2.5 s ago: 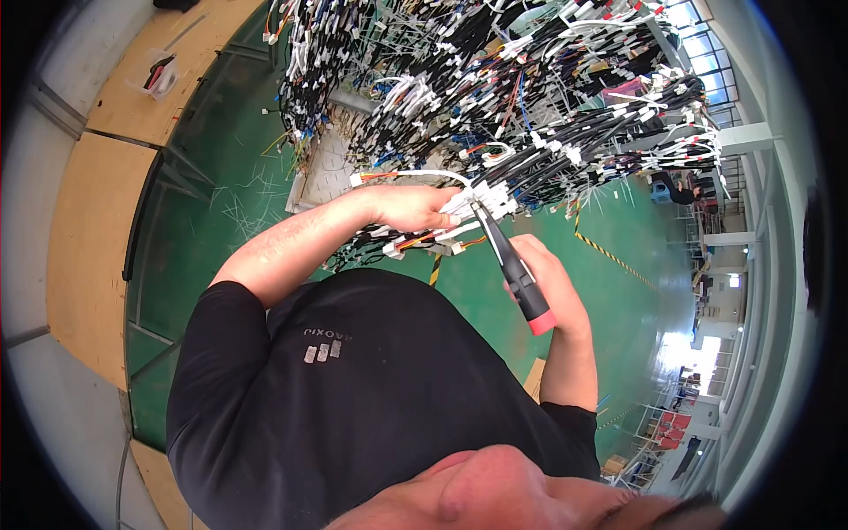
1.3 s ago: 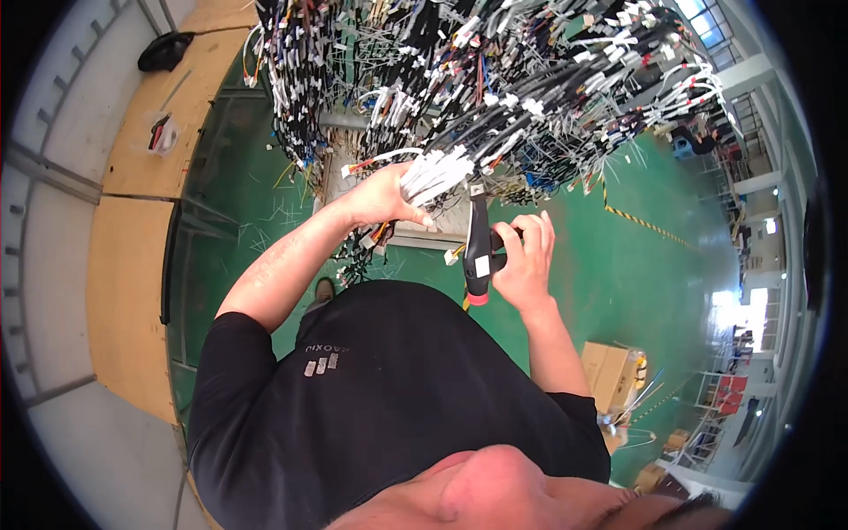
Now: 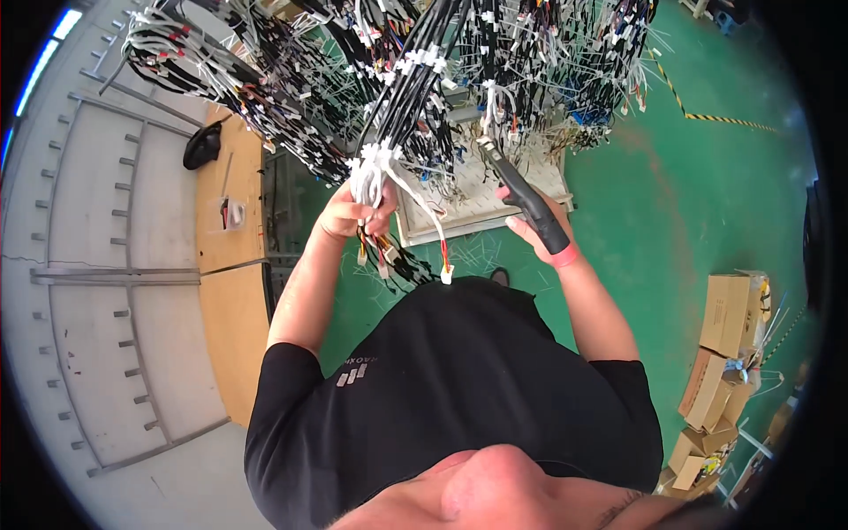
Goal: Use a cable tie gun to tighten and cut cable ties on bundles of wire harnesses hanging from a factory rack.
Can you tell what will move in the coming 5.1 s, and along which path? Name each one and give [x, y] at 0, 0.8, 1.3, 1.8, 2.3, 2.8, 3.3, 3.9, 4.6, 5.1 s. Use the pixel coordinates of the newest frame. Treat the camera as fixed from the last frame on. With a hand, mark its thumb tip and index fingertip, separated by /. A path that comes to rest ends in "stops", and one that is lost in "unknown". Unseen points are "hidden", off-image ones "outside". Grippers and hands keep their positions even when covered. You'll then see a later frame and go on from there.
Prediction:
black cable tie gun with red cap: [527, 201] [529, 192] [561, 205] [480, 212] [477, 196] [485, 186] [463, 214] [463, 227] stops
black wire harness bundle with white ends: [416, 69] [462, 93] [472, 82] [439, 79] [417, 76] [429, 69] [427, 69] [427, 70] [435, 68] [435, 70]
left hand: [368, 212]/[386, 196] [419, 202]/[446, 186] [446, 195]/[443, 181] [393, 175]/[393, 171] [345, 158]/[361, 183] [342, 156]/[358, 187] [347, 157]/[365, 187] [365, 166]/[376, 194] stops
right hand: [508, 221]/[503, 193] [505, 229]/[495, 195] [537, 229]/[529, 196] [474, 248]/[445, 211] [459, 222]/[443, 189] [472, 222]/[445, 189] [460, 238]/[435, 205] [453, 237]/[437, 216] [466, 236]/[467, 219] [466, 235]/[459, 208]

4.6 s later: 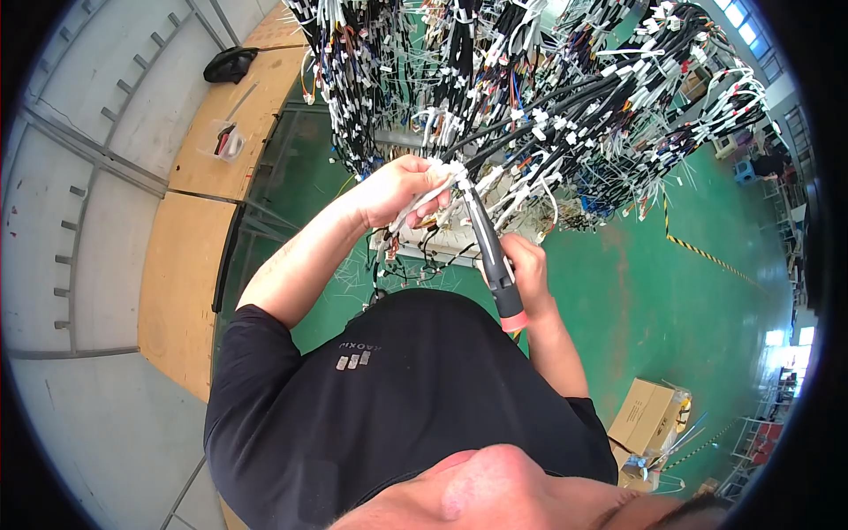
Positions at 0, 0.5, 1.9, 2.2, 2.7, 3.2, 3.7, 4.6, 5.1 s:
black cable tie gun with red cap: [493, 260] [492, 258] [509, 255] [592, 231] [603, 152] [573, 153] [576, 145] [661, 141] [679, 214]
black wire harness bundle with white ends: [545, 122] [542, 122] [538, 121] [531, 119] [532, 126] [538, 122] [557, 101] stops
white and black wire harness bundle with red bands: hidden hidden hidden hidden [657, 112] [657, 112] [657, 112] [681, 124] [685, 137]
left hand: [447, 172]/[443, 199] [442, 169]/[441, 196] [448, 172]/[442, 195] [447, 173]/[436, 191] [445, 183]/[441, 194] [463, 204]/[473, 184] [552, 212]/[558, 197] [602, 185]/[595, 148] [595, 190]/[592, 172]
right hand: [487, 265]/[495, 251] [487, 264]/[493, 239] [511, 253]/[524, 231] [557, 228]/[579, 201] [578, 165]/[578, 140] [545, 160]/[545, 139] [558, 163]/[555, 142] [646, 157]/[643, 131] [654, 220]/[666, 197]

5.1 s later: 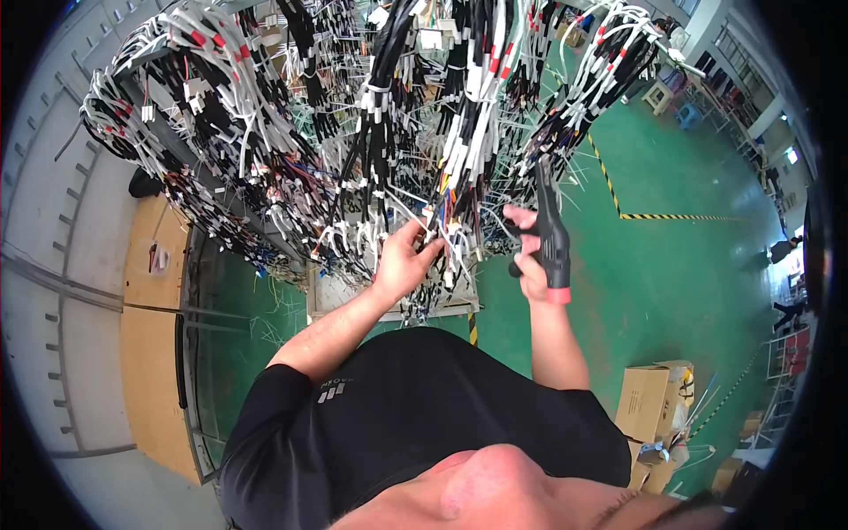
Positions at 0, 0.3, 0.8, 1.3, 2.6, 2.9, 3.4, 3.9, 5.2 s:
black cable tie gun with red cap: [553, 238] [529, 266] [502, 289] [469, 301] [518, 256] [536, 250] [527, 285] [533, 293] [502, 281]
white and black wire harness bundle with red bands: [457, 170] [432, 173] [387, 169] [259, 235] [541, 176] [581, 216] [524, 246] [480, 208] [439, 231]
left hand: [441, 244]/[435, 224] [431, 246]/[428, 222] [404, 268]/[422, 251] [347, 253]/[375, 245] [452, 283]/[441, 283] [453, 273]/[442, 273] [464, 263]/[470, 256] [471, 238]/[478, 223] [432, 249]/[429, 248]
right hand: [518, 259]/[524, 225] [496, 290]/[505, 258] [466, 312]/[473, 275] [441, 334]/[439, 297] [512, 290]/[489, 263] [525, 287]/[501, 259] [513, 323]/[493, 295] [524, 332]/[507, 302] [486, 298]/[485, 266]

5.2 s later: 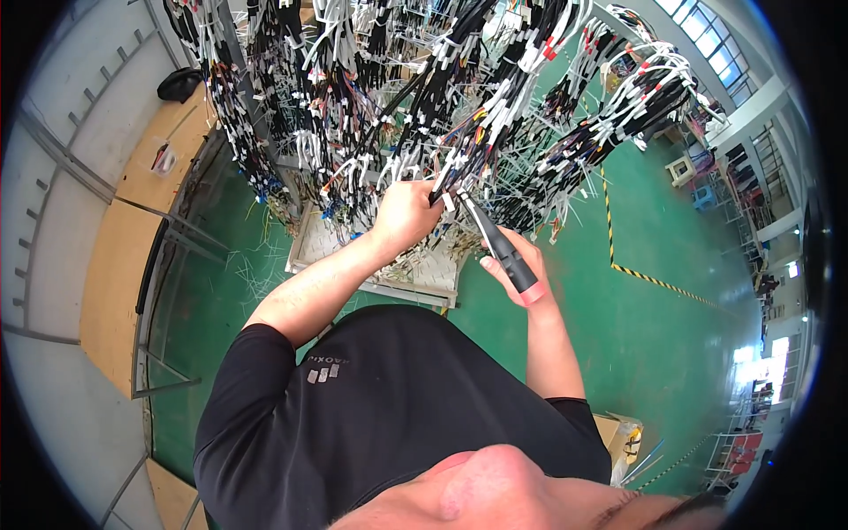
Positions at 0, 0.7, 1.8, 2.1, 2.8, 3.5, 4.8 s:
black cable tie gun with red cap: [502, 249] [493, 255] [493, 175] [486, 170] [493, 174] [498, 176] [550, 197]
white and black wire harness bundle with red bands: [485, 132] [486, 124] [489, 112] stops
left hand: [446, 201]/[442, 200] [447, 183]/[440, 185] [424, 145]/[427, 169] [425, 132]/[417, 160] [426, 139]/[426, 148] [433, 147]/[434, 147] [429, 131]/[435, 154]
right hand: [483, 262]/[490, 231] [496, 256]/[510, 233] [473, 205]/[464, 154] [465, 201]/[458, 165] [471, 204]/[464, 169] [474, 207]/[463, 167] [526, 231]/[514, 193]

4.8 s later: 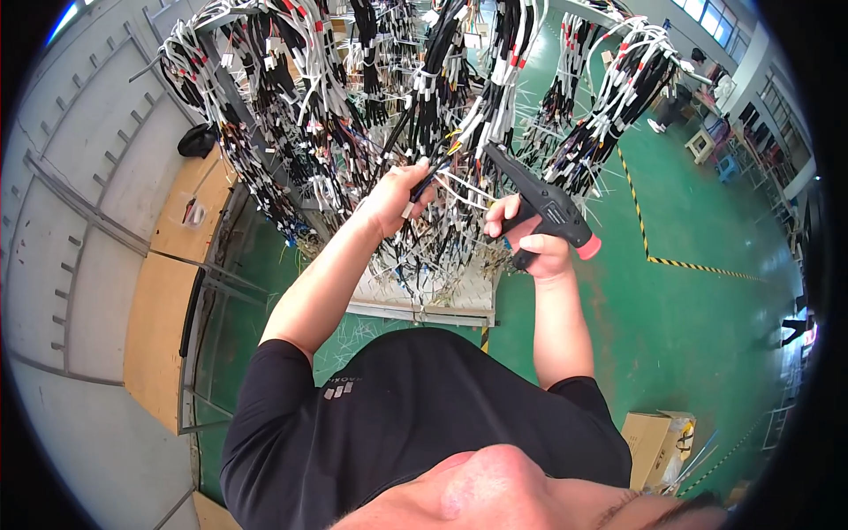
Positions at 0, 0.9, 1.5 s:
black cable tie gun with red cap: [546, 205] [514, 197] [538, 204]
left hand: [426, 161]/[435, 182] [451, 192]/[439, 183] [454, 198]/[448, 188]
right hand: [526, 244]/[511, 208] [515, 231]/[495, 207] [537, 237]/[515, 206]

